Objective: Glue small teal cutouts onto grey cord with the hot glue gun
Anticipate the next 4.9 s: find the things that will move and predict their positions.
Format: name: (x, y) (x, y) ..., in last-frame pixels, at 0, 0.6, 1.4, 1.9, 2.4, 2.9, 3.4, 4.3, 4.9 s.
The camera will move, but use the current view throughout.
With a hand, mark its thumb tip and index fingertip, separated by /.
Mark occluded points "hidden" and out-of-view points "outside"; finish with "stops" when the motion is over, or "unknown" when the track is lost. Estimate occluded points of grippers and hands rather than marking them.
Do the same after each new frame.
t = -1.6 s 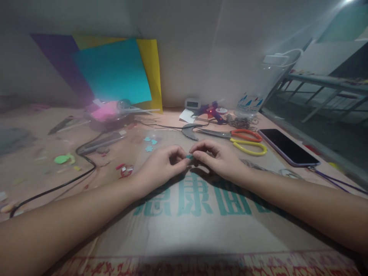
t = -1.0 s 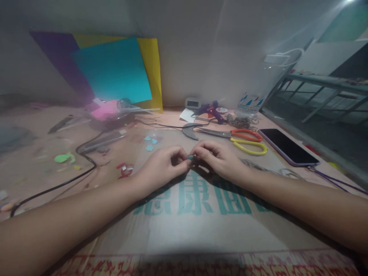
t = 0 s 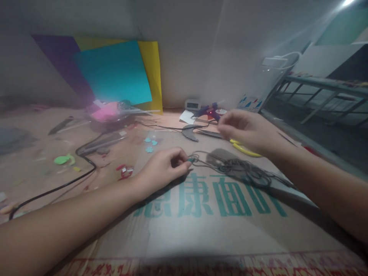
small teal cutout: (190, 160) (191, 158) (187, 152) (191, 159) (191, 161) (193, 163) (191, 161) (191, 158) (193, 161)
grey cord: (239, 168) (256, 166) (199, 159) (256, 167) stops
left hand: (190, 163)/(187, 167) (190, 161)/(186, 165) (189, 155)/(183, 159) (190, 163)/(187, 167) (190, 167)/(188, 169) (190, 169)/(189, 171) (191, 165)/(187, 168) (193, 162)/(190, 163) (190, 159)/(190, 161)
right hand: (216, 129)/(218, 132) (200, 158)/(196, 156) (212, 168)/(215, 175) (198, 157)/(194, 157) (196, 161)/(195, 162) (198, 157)/(195, 161) (198, 159)/(195, 160) (196, 159)/(195, 160) (195, 163)/(194, 164)

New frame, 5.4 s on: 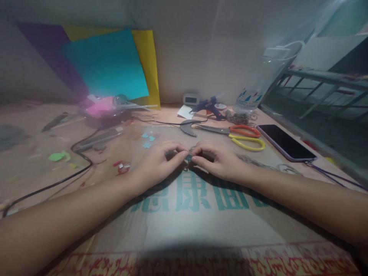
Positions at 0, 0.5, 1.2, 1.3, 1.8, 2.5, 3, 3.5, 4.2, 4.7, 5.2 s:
left hand: (188, 153)/(187, 160) (181, 143)/(180, 153) (188, 155)/(188, 157) (189, 155)/(188, 158) (182, 140)/(179, 146) (184, 143)/(179, 147) (181, 146)/(176, 147) (182, 138)/(174, 146) (180, 141)/(176, 144) (178, 145)/(176, 144) (181, 144)/(178, 145)

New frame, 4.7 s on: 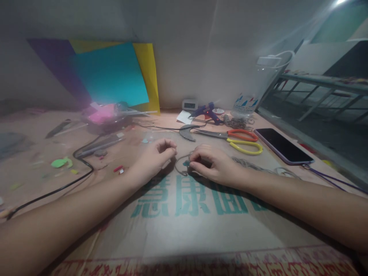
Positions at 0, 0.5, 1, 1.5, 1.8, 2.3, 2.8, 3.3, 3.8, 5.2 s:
small teal cutout: (186, 163) (188, 161) (189, 156) (191, 157) (190, 156) (189, 157) (188, 152) (186, 151) (184, 149) (182, 148)
grey cord: (248, 164) (249, 164) (252, 165) (252, 165) (252, 166) (252, 166) (250, 164) (233, 164) (228, 162) (213, 162)
blue hot glue gun: (206, 111) (206, 111) (206, 111) (206, 111) (206, 111) (206, 111) (206, 111) (206, 111) (206, 112) (220, 146)
left hand: (177, 150)/(175, 149) (180, 149)/(177, 150) (190, 164)/(188, 171) (184, 151)/(186, 158) (189, 160)/(187, 160) (186, 157)/(186, 160) (185, 157)/(184, 160) (184, 156)/(182, 160) (182, 154)/(181, 157) (179, 153)/(177, 156)
right hand: (192, 165)/(192, 166) (193, 161)/(192, 162) (195, 156)/(195, 157) (195, 156)/(195, 158) (193, 157)/(193, 158) (192, 159)/(191, 160) (192, 157)/(191, 158) (222, 118)/(220, 115) (208, 120)/(210, 116) (214, 150)/(217, 156)

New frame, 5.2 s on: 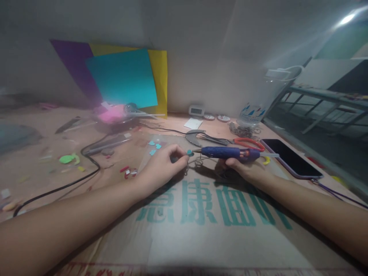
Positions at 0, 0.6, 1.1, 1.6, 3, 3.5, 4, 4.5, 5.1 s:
grey cord: (221, 170) (221, 171) (222, 171) (222, 171) (221, 173) (238, 172) (239, 173) (237, 173) (256, 174)
blue hot glue gun: (231, 154) (231, 155) (231, 155) (231, 155) (230, 158) (246, 125) (221, 113) (218, 120) (218, 120)
right hand: (223, 158)/(224, 164) (221, 161)/(222, 161) (220, 161)/(223, 161) (220, 160)/(223, 161) (218, 164)/(223, 165) (245, 128)/(227, 140) (216, 121)/(218, 123) (225, 121)/(227, 120) (195, 152)/(193, 157)

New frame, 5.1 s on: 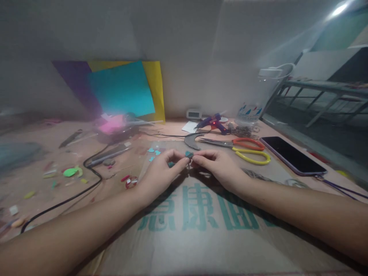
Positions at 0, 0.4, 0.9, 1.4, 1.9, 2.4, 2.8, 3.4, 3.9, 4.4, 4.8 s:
small teal cutout: (188, 155) (189, 157) (191, 156) (192, 159) (192, 162) stops
left hand: (188, 159)/(186, 163) (190, 162)/(186, 167) (187, 158)/(186, 154) (187, 158)/(184, 162) (187, 158)/(181, 163) (186, 159)/(181, 163) (189, 163)/(188, 163) (189, 168)/(187, 172) (189, 161)/(188, 158) (183, 155)/(183, 152) (190, 166)/(188, 167)
right hand: (191, 157)/(191, 161) (192, 160)/(191, 159) (195, 156)/(196, 159) (194, 158)/(197, 161) (193, 162)/(196, 164) (192, 164)/(195, 166) (193, 163)/(195, 165) (191, 167)/(193, 167) (194, 161)/(196, 165) stops

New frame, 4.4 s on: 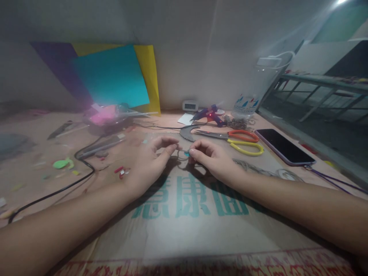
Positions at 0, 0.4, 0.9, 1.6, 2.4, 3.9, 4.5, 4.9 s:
grey cord: (246, 166) (247, 166) (246, 166) (195, 161) (247, 166) (181, 160) stops
left hand: (177, 145)/(178, 143) (185, 156)/(183, 158) (183, 154)/(181, 159) (183, 154)/(179, 158) (184, 155)/(182, 159) (173, 144)/(176, 142) (175, 147)/(172, 148) (171, 140)/(176, 137)
right hand: (189, 150)/(192, 154) (187, 152)/(191, 156) (195, 143)/(190, 152) (200, 140)/(203, 133) (187, 155)/(187, 157) (192, 145)/(195, 152) stops

